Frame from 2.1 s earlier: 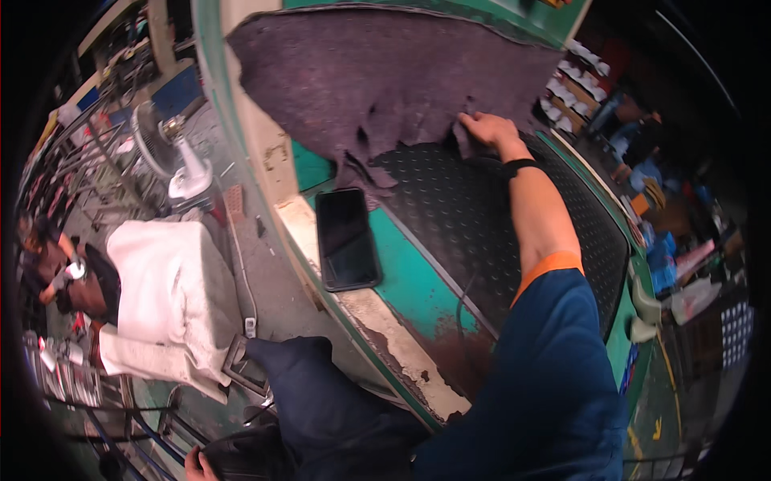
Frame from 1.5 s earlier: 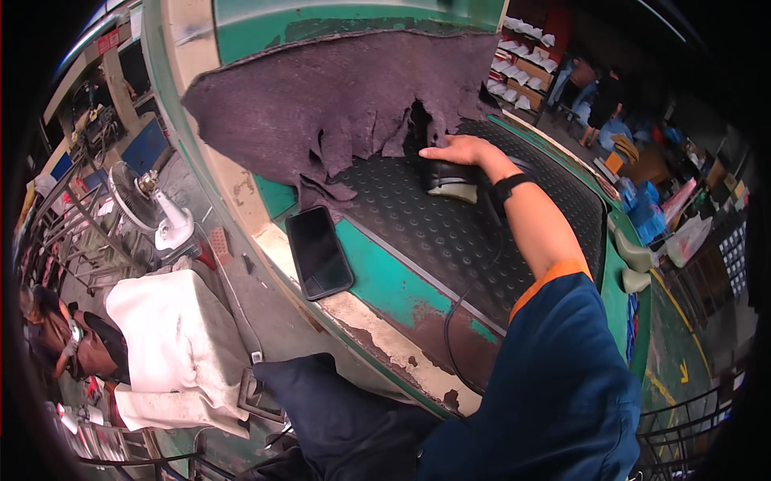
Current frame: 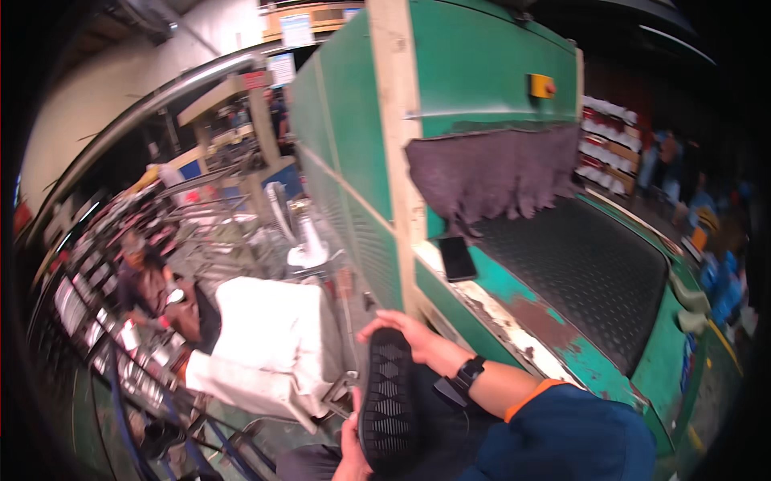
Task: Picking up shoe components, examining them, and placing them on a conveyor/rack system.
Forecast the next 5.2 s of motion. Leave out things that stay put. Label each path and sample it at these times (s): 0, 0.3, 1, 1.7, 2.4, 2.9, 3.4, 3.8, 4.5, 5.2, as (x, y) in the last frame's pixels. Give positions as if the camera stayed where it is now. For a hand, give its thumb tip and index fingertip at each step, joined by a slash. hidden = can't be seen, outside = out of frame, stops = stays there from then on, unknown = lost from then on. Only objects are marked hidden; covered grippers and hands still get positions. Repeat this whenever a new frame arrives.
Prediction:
black slip-on shoe: (389, 400) (360, 431) (358, 444) (360, 448) (351, 437) (370, 448) (259, 437) outside (285, 434) (172, 467)
green plastic shoe last: hidden hidden hidden hidden hidden hidden (341, 411) (244, 342) (205, 401) hidden
left hand: (348, 431)/(346, 377) (317, 379)/(319, 358) (318, 407)/(333, 402) (307, 419)/(323, 414) (388, 456)/(380, 444) (347, 462)/(378, 442) outside/(284, 461) outside (342, 431)/(324, 429) (204, 476)/(184, 469)
right hand: (378, 315)/(362, 334) (355, 386)/(350, 395) (331, 410)/(326, 420) (320, 408)/(319, 422) (324, 376)/(317, 395) (345, 384)/(340, 392) (367, 389)/(360, 427) (299, 338)/(291, 347) (335, 394)/(322, 403) (355, 402)/(348, 411)

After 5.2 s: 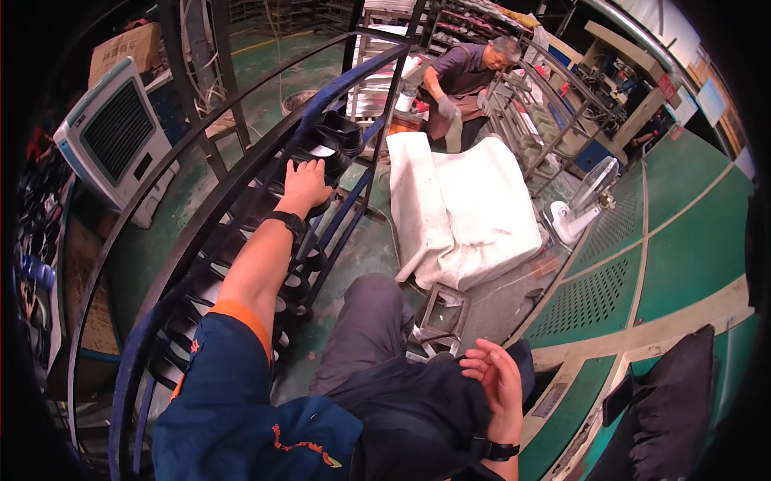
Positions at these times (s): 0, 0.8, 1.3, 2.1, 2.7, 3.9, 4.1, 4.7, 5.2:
black slip-on shoe: hidden hidden hidden hidden hidden hidden hidden (648, 424) (635, 452)
left hand: (326, 190)/(322, 166) (328, 198)/(335, 181) (299, 223)/(304, 199) (400, 313)/(404, 302) (396, 308)/(402, 296) (438, 317)/(441, 305) (445, 321)/(448, 309) (440, 317)/(443, 305) (429, 314)/(434, 305)
right hand: (495, 352)/(479, 342) (503, 349)/(492, 339) (501, 338)/(489, 327) (588, 343)/(579, 324) (647, 448)/(645, 440) (664, 438)/(663, 448) (668, 439)/(666, 451) (665, 414)/(661, 421) (647, 436)/(641, 448)

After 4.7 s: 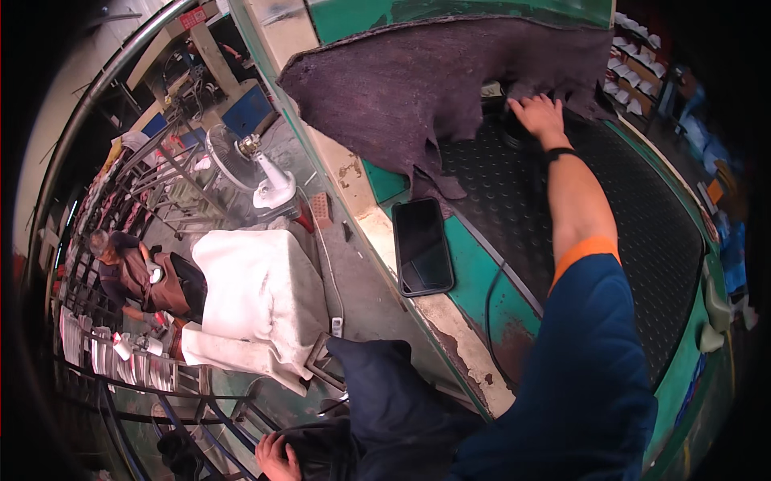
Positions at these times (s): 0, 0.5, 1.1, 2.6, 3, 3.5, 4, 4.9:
black slip-on shoe: (516, 124) (550, 152) (556, 156) (349, 437) (359, 429) (355, 427) (355, 425) (339, 454)
left hand: (288, 446)/(280, 436) (290, 445)/(284, 437) (288, 454)/(280, 446) (321, 439)/(333, 426) (315, 389)/(337, 389) (316, 391)/(339, 385) (309, 397)/(336, 387) (297, 408)/(309, 402)
right hand: (507, 97)/(518, 99) (530, 135)/(549, 136) (566, 186)/(573, 147) (322, 379)/(318, 387) (329, 379)/(322, 384) (325, 384)/(320, 389) (328, 379)/(323, 387) (304, 410)/(302, 420)

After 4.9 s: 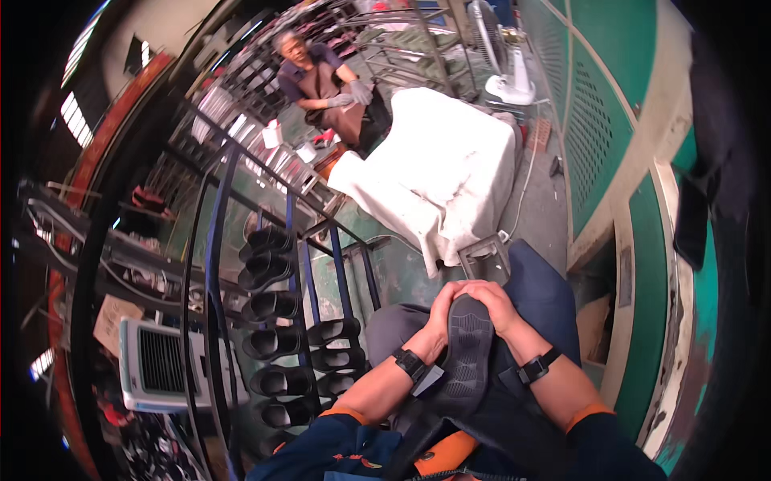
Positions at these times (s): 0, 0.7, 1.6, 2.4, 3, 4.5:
black slip-on shoe: (465, 355) (484, 327) (495, 338) (317, 360) (328, 340) hidden
left hand: (461, 283)/(476, 285) (449, 318)/(470, 306) (445, 379)/(458, 339) (317, 400)/(333, 362) (390, 375)/(333, 360) (418, 318)/(407, 292)
right hand: (477, 290)/(462, 298) (511, 245)/(481, 261) (514, 242)/(497, 250) (437, 201)/(422, 203) (351, 334)/(335, 302) (712, 127)/(712, 124)

